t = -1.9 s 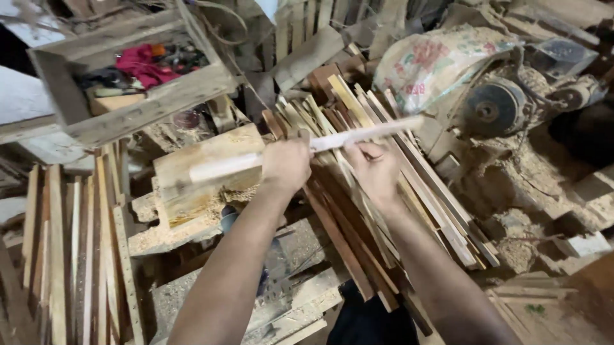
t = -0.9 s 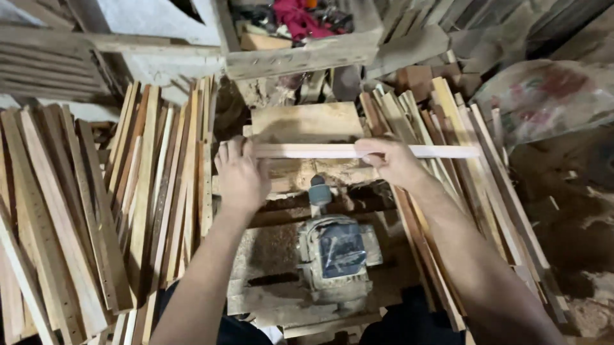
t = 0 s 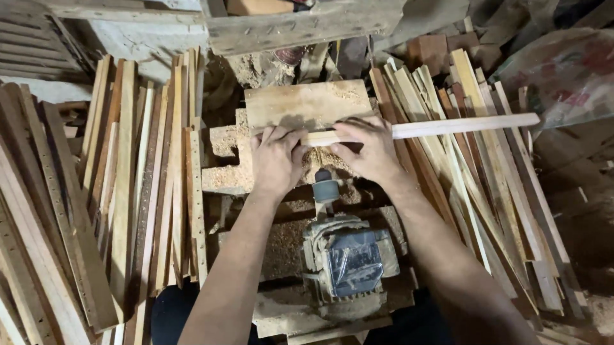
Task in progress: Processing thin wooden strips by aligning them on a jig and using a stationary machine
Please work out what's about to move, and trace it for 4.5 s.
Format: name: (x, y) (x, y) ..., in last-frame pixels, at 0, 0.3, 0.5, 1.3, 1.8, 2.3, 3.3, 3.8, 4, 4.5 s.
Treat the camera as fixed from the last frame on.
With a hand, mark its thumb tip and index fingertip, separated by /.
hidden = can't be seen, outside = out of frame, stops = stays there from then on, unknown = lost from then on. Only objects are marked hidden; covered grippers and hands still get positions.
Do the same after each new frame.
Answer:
pale thin wooden strip: (395, 131) (398, 129) (399, 128) (400, 131) (395, 131) (396, 132) (389, 132) (389, 134) (389, 133) (377, 130)
right hand: (331, 148)/(332, 128) (331, 147)/(336, 130) (332, 146)/(337, 131) (333, 148)/(338, 134) (336, 147)/(343, 130) (336, 148)/(342, 132) (335, 148)/(342, 131) (335, 149)/(342, 135) (336, 150)/(343, 136) (341, 141)/(349, 125)

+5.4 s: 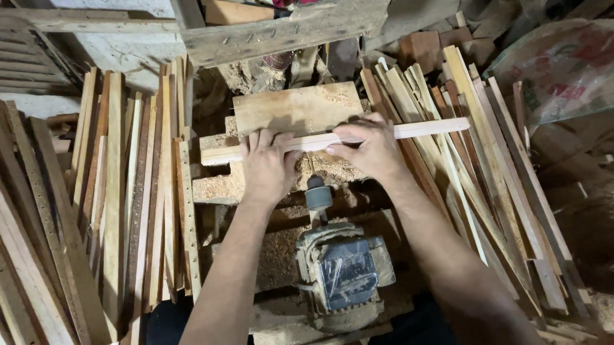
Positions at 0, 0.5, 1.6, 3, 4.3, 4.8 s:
pale thin wooden strip: (335, 140) (333, 141) (327, 141) (318, 146) (305, 147) (300, 144)
left hand: (297, 156)/(290, 140) (294, 156)/(287, 143) (293, 157)/(279, 146) (290, 157)/(285, 146) (291, 159)/(283, 147) (286, 155)/(279, 144)

